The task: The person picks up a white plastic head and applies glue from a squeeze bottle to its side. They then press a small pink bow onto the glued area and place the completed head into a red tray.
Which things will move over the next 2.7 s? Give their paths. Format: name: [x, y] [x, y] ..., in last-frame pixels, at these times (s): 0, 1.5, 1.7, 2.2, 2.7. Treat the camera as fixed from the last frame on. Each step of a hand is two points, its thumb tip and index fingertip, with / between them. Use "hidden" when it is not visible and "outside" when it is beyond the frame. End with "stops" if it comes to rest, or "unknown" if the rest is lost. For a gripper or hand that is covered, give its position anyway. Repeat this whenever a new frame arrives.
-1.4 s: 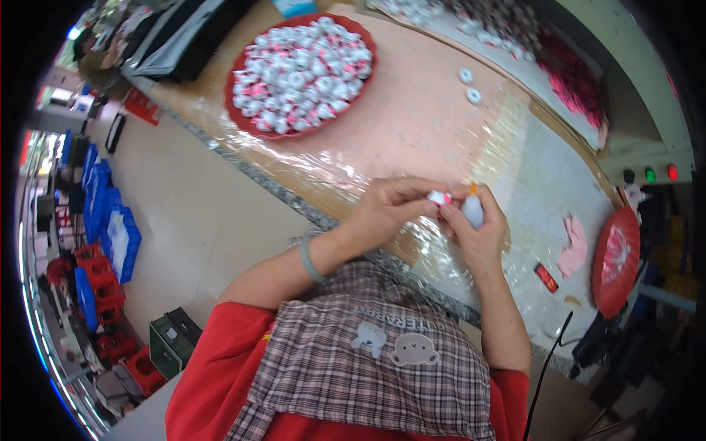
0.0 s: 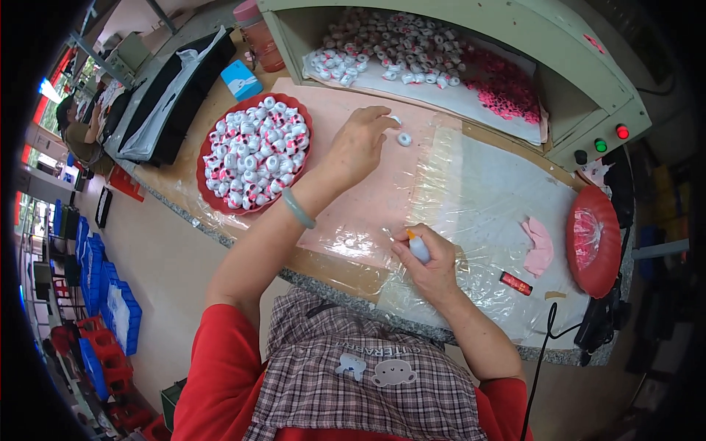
glue squeeze bottle with orange nozzle: [419, 249] [444, 232] [454, 231] [455, 243] [451, 245]
white plastic head: [394, 120] [372, 228] [376, 233] [385, 236] [384, 236]
left hand: [381, 138]/[394, 126] [370, 233]/[380, 215] [372, 240]/[382, 220] [380, 246]/[388, 224] [381, 244]/[388, 223]
right hand: [393, 244]/[401, 237] [433, 235]/[440, 211] [441, 235]/[458, 205] [458, 245]/[472, 208] [451, 247]/[467, 210]

